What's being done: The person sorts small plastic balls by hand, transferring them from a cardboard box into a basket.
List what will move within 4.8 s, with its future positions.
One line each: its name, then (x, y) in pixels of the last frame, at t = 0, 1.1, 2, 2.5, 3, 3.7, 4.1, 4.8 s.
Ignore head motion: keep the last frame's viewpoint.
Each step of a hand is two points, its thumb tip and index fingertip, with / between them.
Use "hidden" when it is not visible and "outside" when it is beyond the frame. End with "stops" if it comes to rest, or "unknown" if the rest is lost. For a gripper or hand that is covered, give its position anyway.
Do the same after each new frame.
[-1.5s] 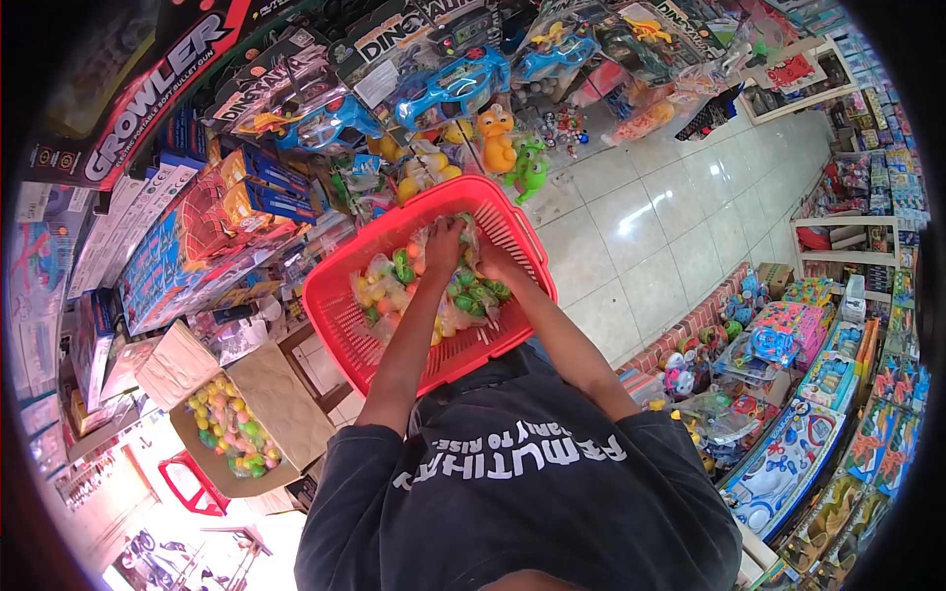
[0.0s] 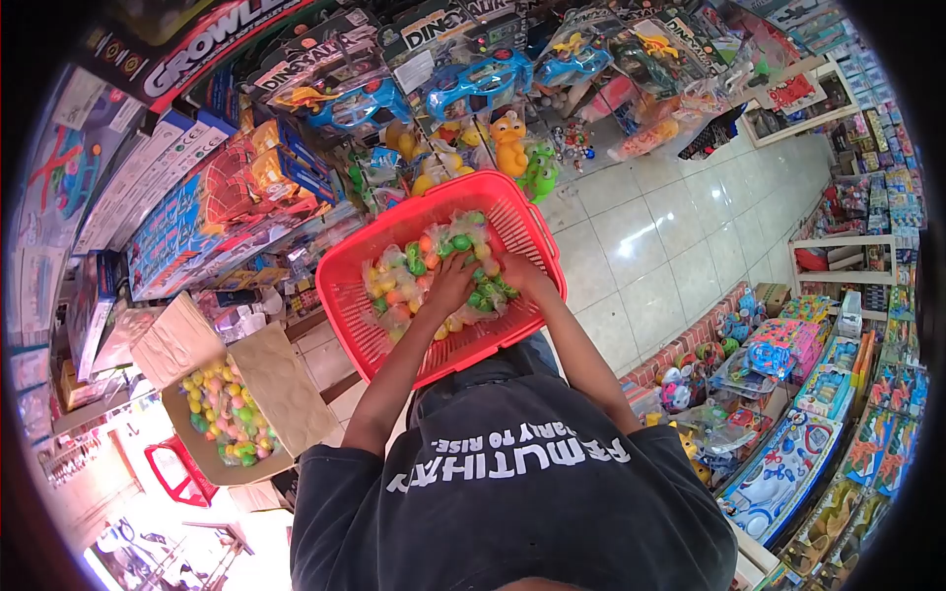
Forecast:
left hand: (472, 284)/(479, 263) (460, 418)/(459, 412) (383, 483)/(384, 477) (285, 504)/(280, 497) (233, 431)/(226, 420) unknown
right hand: (501, 273)/(496, 262) (519, 380)/(521, 378) (412, 451)/(414, 444) (285, 499)/(284, 492) (262, 414)/(257, 396) (277, 400)/(263, 375) (270, 406)/(262, 378) (238, 419)/(240, 405)

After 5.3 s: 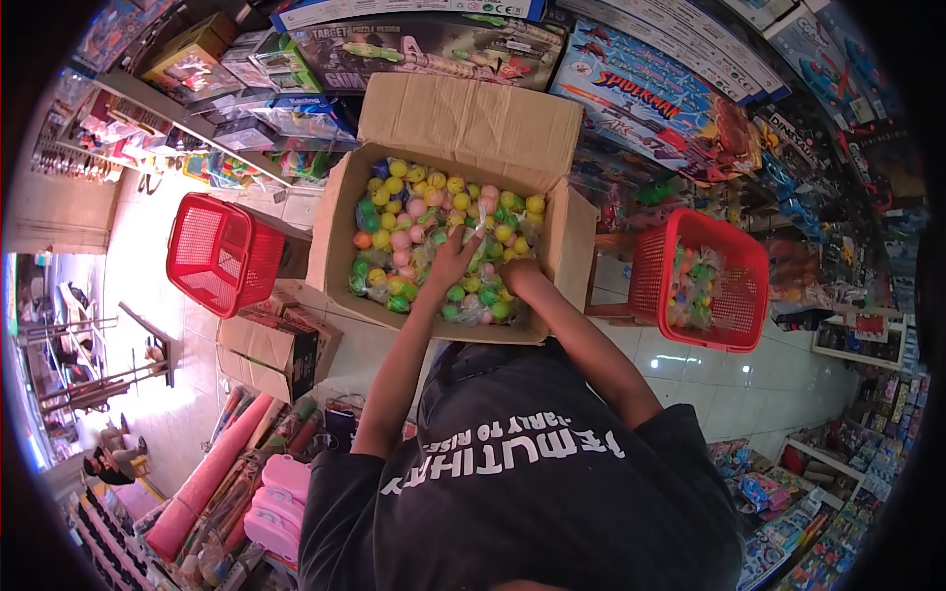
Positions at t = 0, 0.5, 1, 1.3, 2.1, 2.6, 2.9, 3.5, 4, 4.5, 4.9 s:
clear bag of green and yellow balls: (473, 248) (473, 251) (507, 272) (560, 305) (708, 379) (747, 327) (729, 290) (713, 279) (707, 282) (707, 284) (713, 290)
clear bag of mostly yellow balls: hidden (514, 256) (532, 297) (585, 328) (719, 393) (758, 342) (753, 307) (714, 291) (709, 294) (708, 297) (717, 299)
left hand: (479, 234)/(467, 229) (478, 241)/(471, 234) (521, 295)/(520, 264) (587, 332)/(584, 300) (718, 396)/(716, 377) (756, 341)/(752, 325) (738, 291)/(733, 285) (722, 277)/(714, 270) (716, 278)/(708, 271) (718, 279)/(708, 273) (725, 290)/(710, 274)
right hand: (508, 280)/(506, 273) (513, 272)/(516, 263) (548, 305)/(549, 298) (592, 347)/(600, 327) (716, 408)/(723, 399) (757, 354)/(763, 348) (756, 312)/(759, 305) (722, 291)/(722, 283) (710, 305)/(711, 290) (711, 311)/(710, 298) (718, 308)/(715, 299)

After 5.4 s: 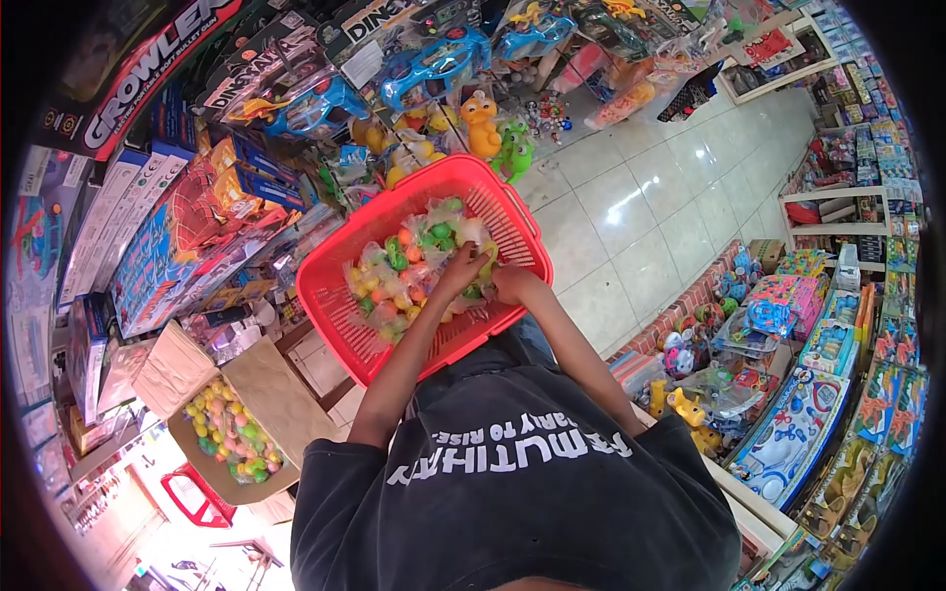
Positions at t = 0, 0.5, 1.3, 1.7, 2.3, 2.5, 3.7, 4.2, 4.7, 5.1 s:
clear bag of green and yellow balls: (476, 266) (478, 274) (475, 277) (471, 279) (476, 286) (477, 285) (477, 286) (477, 287) (472, 280) (472, 280)
left hand: (489, 254)/(479, 246) (488, 263)/(485, 251) (475, 246)/(474, 223) (470, 253)/(474, 225) (489, 278)/(485, 259) (488, 281)/(483, 258) (486, 280)/(481, 245) (488, 280)/(483, 253) (457, 322)/(462, 313) (489, 379)/(493, 373)
right hand: (498, 291)/(498, 283) (499, 291)/(494, 263) (491, 292)/(493, 275) (489, 291)/(496, 279) (496, 295)/(494, 283) (494, 294)/(493, 280) (494, 290)/(493, 277) (492, 293)/(494, 275) (533, 325)/(532, 317) (519, 350)/(520, 348)

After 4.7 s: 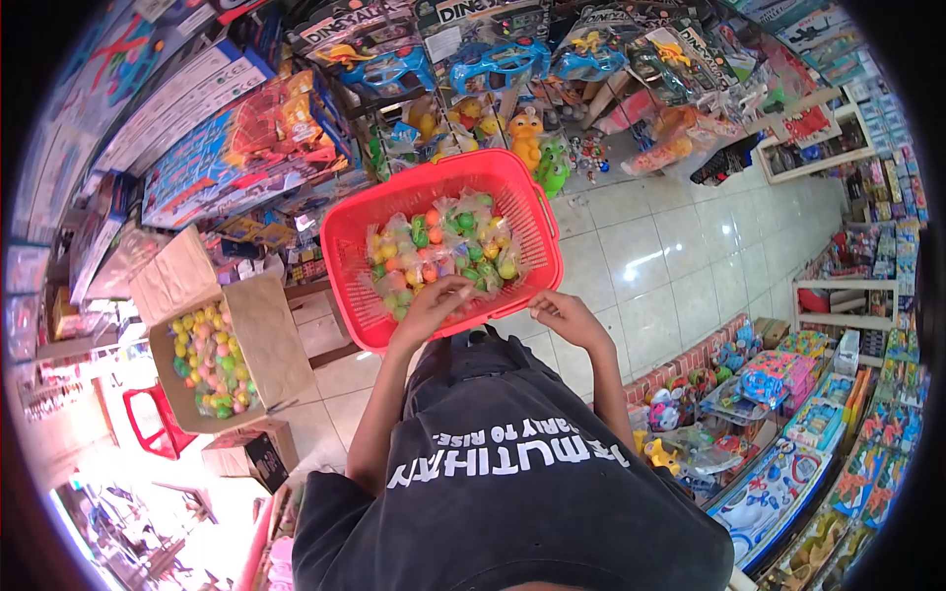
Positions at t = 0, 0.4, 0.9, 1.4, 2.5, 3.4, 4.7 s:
clear bag of yellow balls: hidden hidden hidden hidden hidden (222, 379) (202, 383)
left hand: (465, 290)/(471, 287) (479, 364)/(483, 362) (423, 413)/(422, 409) (363, 449)/(366, 444) (220, 384)/(219, 375) (208, 378)/(226, 374) (197, 385)/(201, 373)
right hand: (535, 314)/(535, 308) (512, 355)/(513, 354) (498, 378)/(501, 378) (415, 408)/(418, 404) (236, 391)/(240, 368) (220, 384)/(222, 362) (257, 358)/(257, 346)

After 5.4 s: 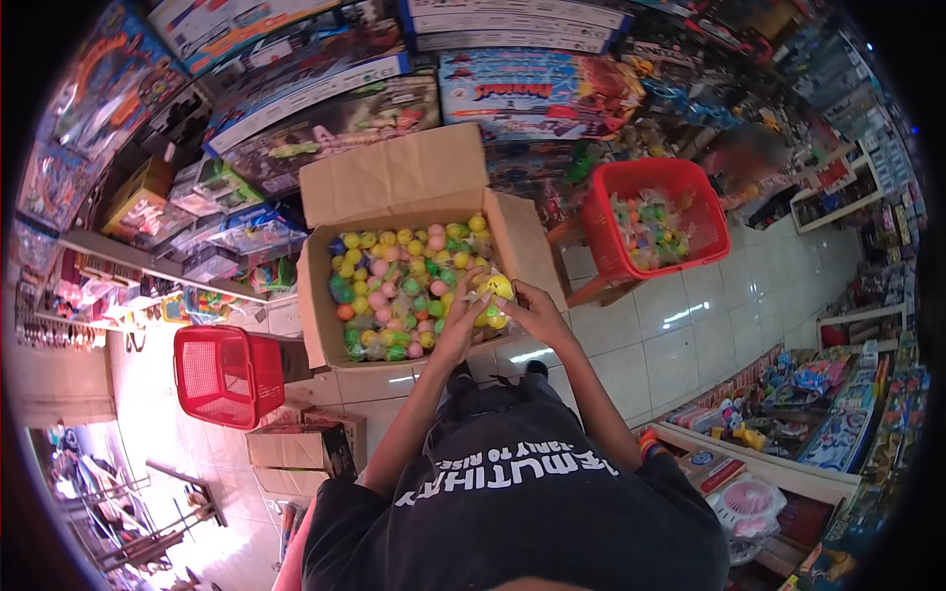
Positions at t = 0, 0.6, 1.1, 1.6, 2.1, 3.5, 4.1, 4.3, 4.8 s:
clear bag of yellow smiley balls: (500, 294) (647, 306) (690, 300) (707, 231) (680, 216) (667, 208) stops
clear bag of yellow balls: (482, 306) (641, 317) (689, 302) (691, 227) (666, 215) (677, 224) stops
left hand: (487, 295)/(484, 271) (651, 307)/(645, 296) (699, 300)/(692, 291) (694, 225)/(692, 217) (669, 214)/(662, 204) (676, 207)/(665, 192) (671, 208)/(679, 198) (668, 212)/(678, 201) (671, 225)/(672, 216)
right hand: (501, 302)/(500, 294) (657, 328)/(661, 314) (705, 314)/(708, 311) (724, 231)/(727, 227) (691, 212)/(688, 206) (677, 239)/(681, 219) (674, 240)/(678, 220) (674, 242)/(678, 220) (705, 232)/(702, 217)

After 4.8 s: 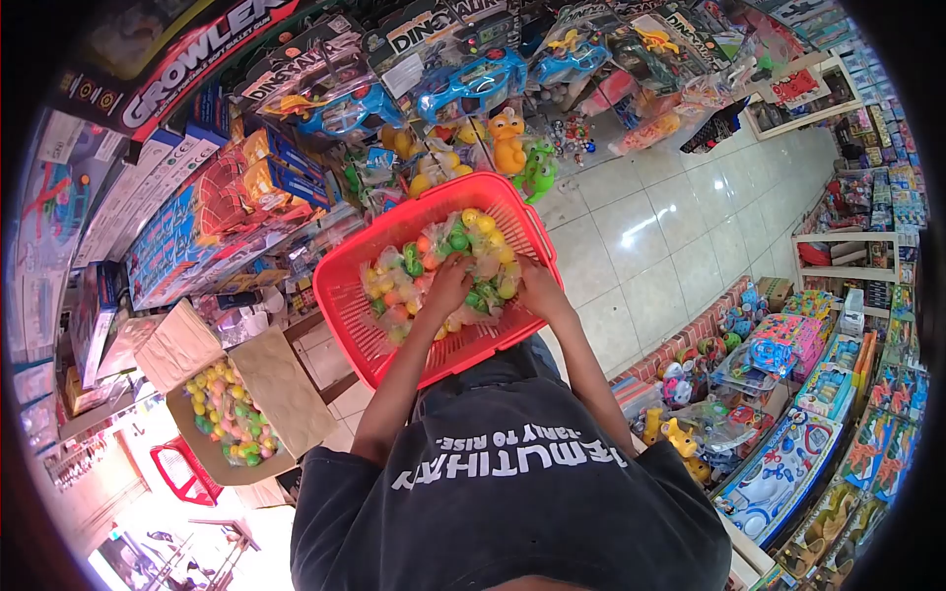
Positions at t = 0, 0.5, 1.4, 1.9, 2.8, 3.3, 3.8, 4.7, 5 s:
clear bag of teal balls: (203, 424) (203, 424) (203, 424) (203, 424) (203, 424) (201, 424) (208, 439) (231, 434) (228, 435)
clear bag of green balls: hidden hidden hidden hidden hidden hidden (212, 431) (211, 432) (232, 412)
left hand: (469, 275)/(473, 258) (465, 355)/(476, 354) (447, 437)/(447, 434) (396, 481)/(397, 476) (237, 496)/(234, 487) (215, 437)/(197, 429) (208, 449)/(200, 447) (211, 441)/(220, 431) (210, 443)/(216, 432)
right hand: (522, 280)/(519, 252) (544, 338)/(541, 333) (519, 393)/(521, 390) (428, 443)/(430, 438) (246, 482)/(243, 474) (220, 440)/(217, 433) (211, 434)/(209, 424) (210, 427)/(208, 423) (246, 427)/(238, 403)

